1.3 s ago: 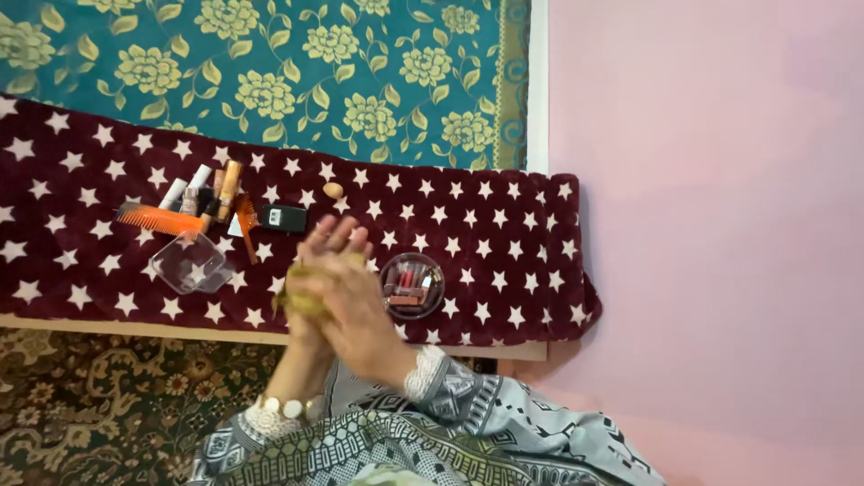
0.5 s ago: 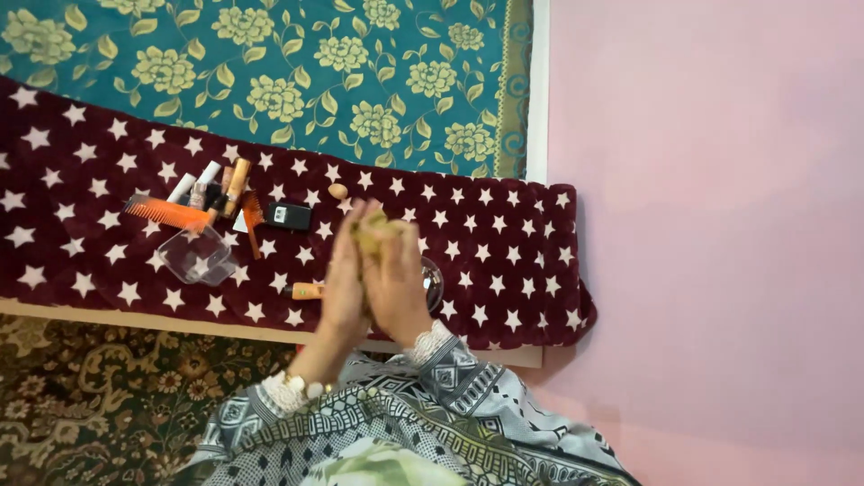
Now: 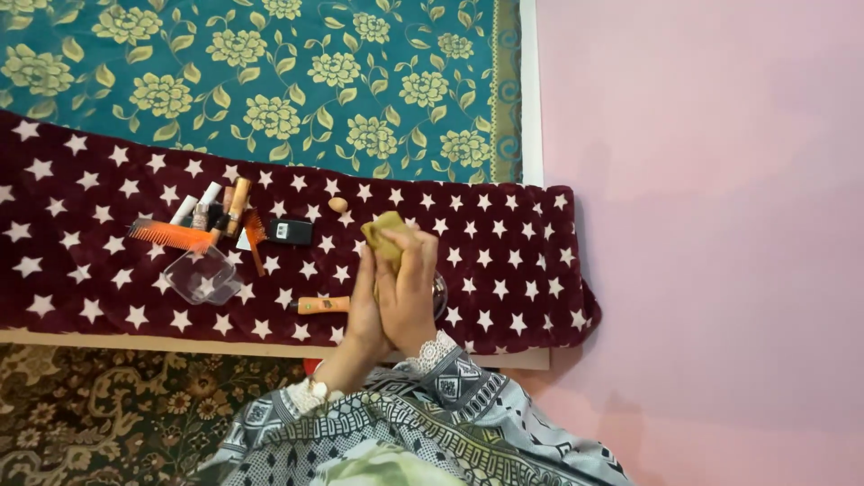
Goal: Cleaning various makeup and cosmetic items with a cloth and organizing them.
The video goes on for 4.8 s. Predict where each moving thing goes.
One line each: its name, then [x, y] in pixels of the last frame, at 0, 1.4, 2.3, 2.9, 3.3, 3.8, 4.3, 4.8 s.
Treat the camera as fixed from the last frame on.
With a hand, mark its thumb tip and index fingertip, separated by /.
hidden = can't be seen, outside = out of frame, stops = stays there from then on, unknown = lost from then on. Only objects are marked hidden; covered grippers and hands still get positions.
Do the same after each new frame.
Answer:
mustard yellow cloth: [385, 235] [392, 262] [387, 272] [358, 275] [386, 266] [381, 266] [354, 288] [347, 321]
left hand: [358, 249]/[394, 227] [387, 253]/[375, 237] [367, 264]/[362, 244] [369, 259]/[374, 241] [379, 271]/[388, 242] [376, 276]/[393, 258] [353, 260]/[377, 232] [308, 229]/[342, 209]
right hand: [379, 258]/[386, 233] [376, 273]/[379, 245] [398, 275]/[388, 247] [349, 286]/[337, 264] [387, 274]/[371, 257] [384, 278]/[367, 251] [365, 303]/[338, 293] [373, 329]/[355, 334]

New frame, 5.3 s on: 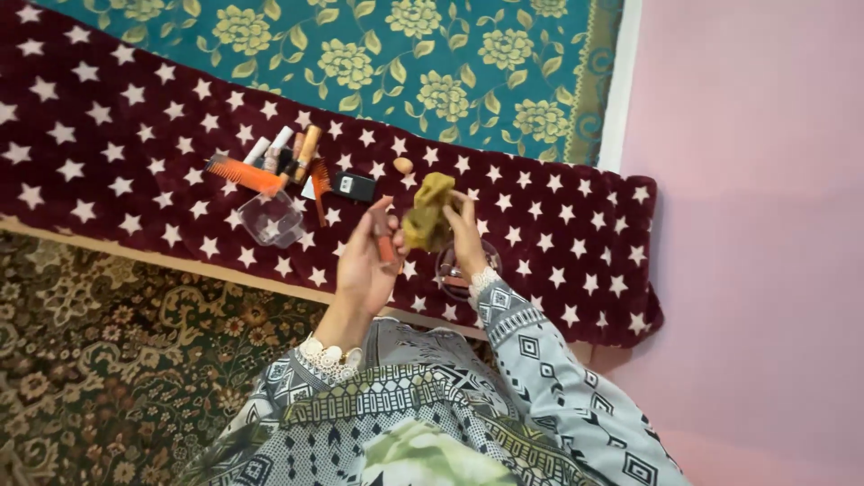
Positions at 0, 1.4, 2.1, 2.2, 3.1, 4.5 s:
mustard yellow cloth: [428, 212] [457, 164] [457, 164] [457, 164] [457, 164] hidden
coral lip gloss tube: [385, 243] [487, 252] hidden hidden hidden hidden
round clear container of lipsticks: [467, 270] [492, 248] [452, 256] [437, 255] [302, 306] outside
left hand: [361, 217]/[388, 201] [367, 267]/[370, 263] [393, 267]/[393, 264] [392, 269]/[391, 265] [276, 329]/[273, 327] outside
right hand: [449, 209]/[452, 192] [510, 255]/[506, 245] [477, 275]/[476, 268] [464, 275]/[462, 267] [347, 277]/[346, 267] outside

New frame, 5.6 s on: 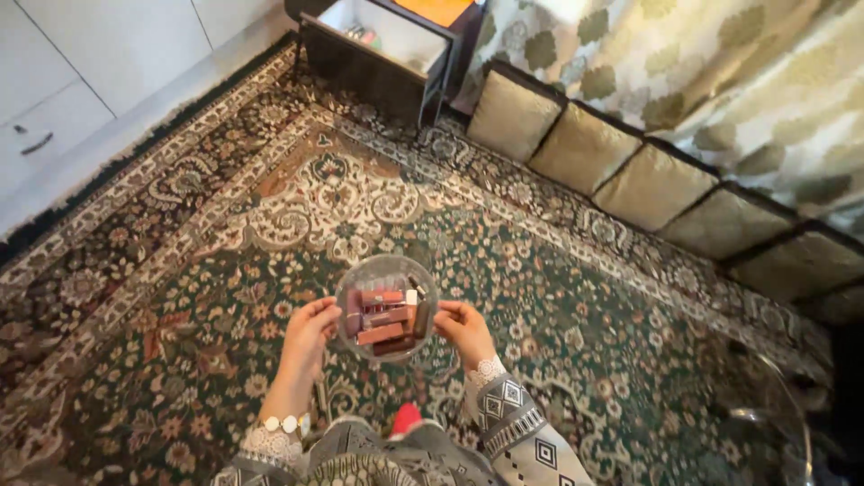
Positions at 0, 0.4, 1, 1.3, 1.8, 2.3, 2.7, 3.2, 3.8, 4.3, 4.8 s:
round clear container of lipsticks: [385, 308] [372, 173] [357, 24] [369, 2] [383, 24] [387, 51] [390, 46] [392, 48] [402, 48] stops
left hand: [334, 310]/[335, 303] [334, 193]/[330, 182] [326, 48]/[321, 44] [339, 26]/[333, 22] [331, 0]/outside outside outside [260, 55]/[244, 45] [282, 50]/[268, 46] [289, 41]/[279, 39] [286, 46]/[276, 44]
right hand: [440, 316]/[441, 305] [418, 195]/[420, 188] [382, 69]/[388, 72] [388, 52]/[390, 60] [379, 69]/[381, 69] [374, 85]/[379, 88] [380, 80]/[380, 81] [402, 96]/[396, 85] [401, 102]/[396, 88] [404, 91]/[396, 92] [414, 96]/[405, 103]

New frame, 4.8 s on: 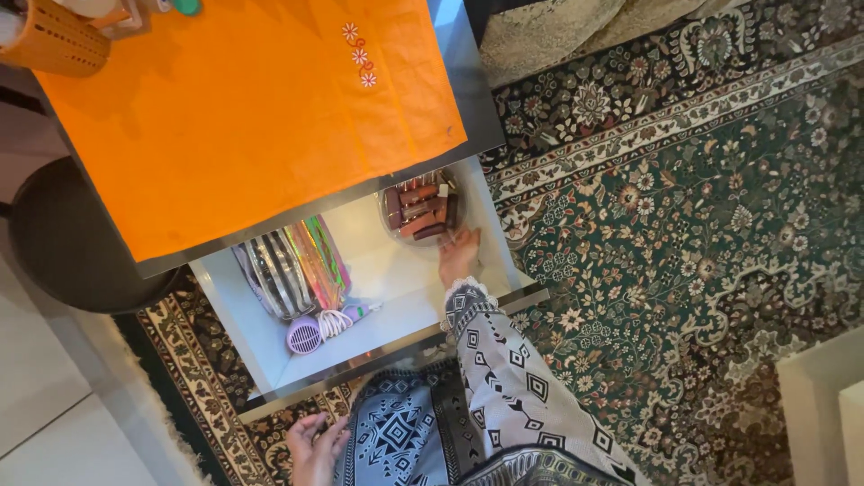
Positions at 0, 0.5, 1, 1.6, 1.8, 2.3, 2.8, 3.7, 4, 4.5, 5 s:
round clear container of lipsticks: [420, 207] [422, 200] [422, 189] [381, 190] [381, 190] [381, 190] [381, 190] [381, 190] hidden hidden hidden
left hand: [332, 425]/[314, 418] [336, 420]/[320, 411] [345, 410]/[330, 401] [335, 393]/[320, 385] [328, 367]/[312, 358] [328, 366]/[295, 344] [342, 354]/[302, 315] [523, 433]/[575, 392] outside outside outside
right hand: [479, 229]/[463, 223] [473, 232]/[452, 223] [466, 217]/[441, 207] [456, 222]/[431, 227] [448, 226]/[431, 224] [492, 298]/[486, 281] [545, 339]/[535, 318] outside outside outside outside

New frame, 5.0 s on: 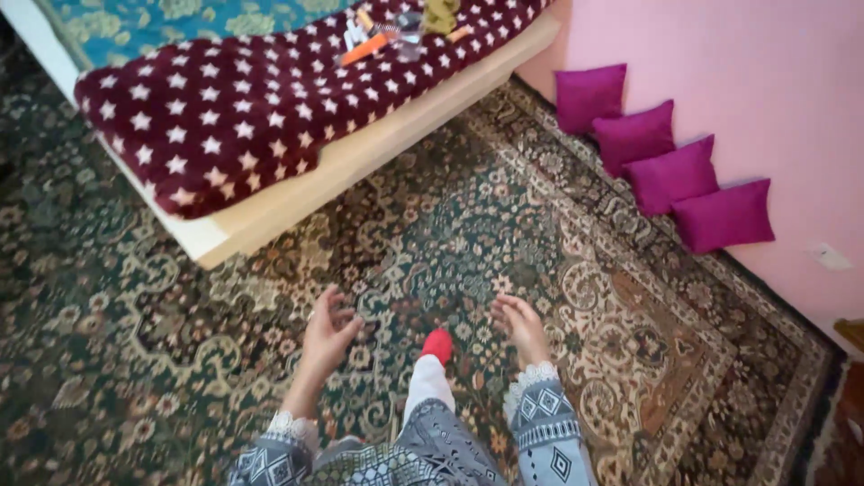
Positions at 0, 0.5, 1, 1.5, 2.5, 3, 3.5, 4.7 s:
mustard yellow cloth: [440, 15] [440, 15] [440, 15] [440, 15] [450, 46] outside outside outside
square clear plastic container: [409, 38] [409, 38] [409, 38] [409, 38] [435, 8] outside outside outside
left hand: [359, 322]/[335, 288] [411, 189]/[397, 169] [440, 99]/[437, 91] [439, 38]/[437, 37] [431, 16]/[430, 20] outside outside outside
right hand: [507, 305]/[500, 297] [544, 191]/[535, 187] [549, 118]/[541, 118] [526, 36]/[522, 35] [445, 31]/[443, 33] outside outside outside

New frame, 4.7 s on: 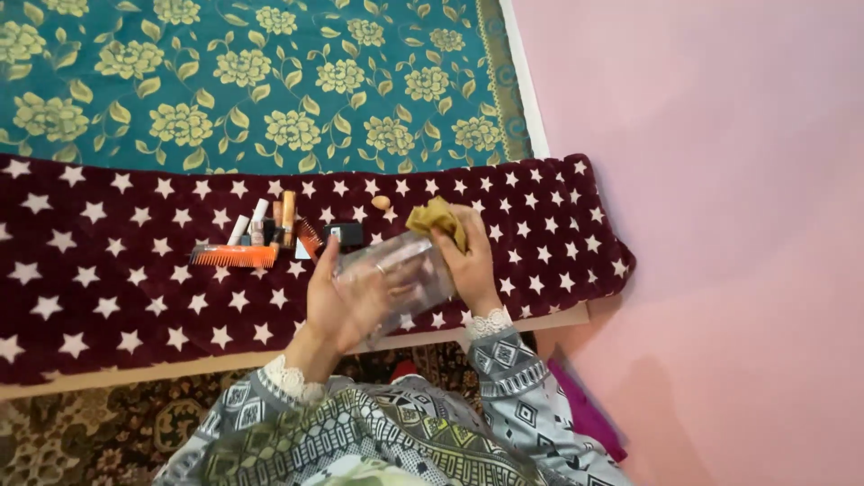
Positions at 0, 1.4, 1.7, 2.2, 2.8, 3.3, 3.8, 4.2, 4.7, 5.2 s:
mustard yellow cloth: [436, 220] [394, 243] [382, 241] [444, 214] [424, 257] [411, 238] [458, 259] [482, 278] [490, 256] [478, 268]
square clear plastic container: [391, 281] [372, 223] [376, 223] [377, 234] [368, 245] [375, 256] [428, 290] [426, 265] [453, 260] [446, 260]
left hand: [358, 253]/[399, 234] [392, 289]/[394, 232] [392, 292]/[395, 246] [391, 302]/[411, 236] [381, 280]/[404, 246] [397, 309]/[382, 241] [386, 322]/[420, 295] [390, 309]/[420, 287] [415, 294]/[446, 285] [447, 281]/[445, 284]
right hand: [438, 231]/[441, 213] [379, 253]/[379, 211] [375, 255]/[379, 212] [442, 205]/[442, 177] [412, 257]/[414, 224] [402, 233]/[402, 206] [453, 240]/[430, 245] [499, 268]/[472, 249] [462, 258]/[441, 251] [475, 314]/[442, 299]

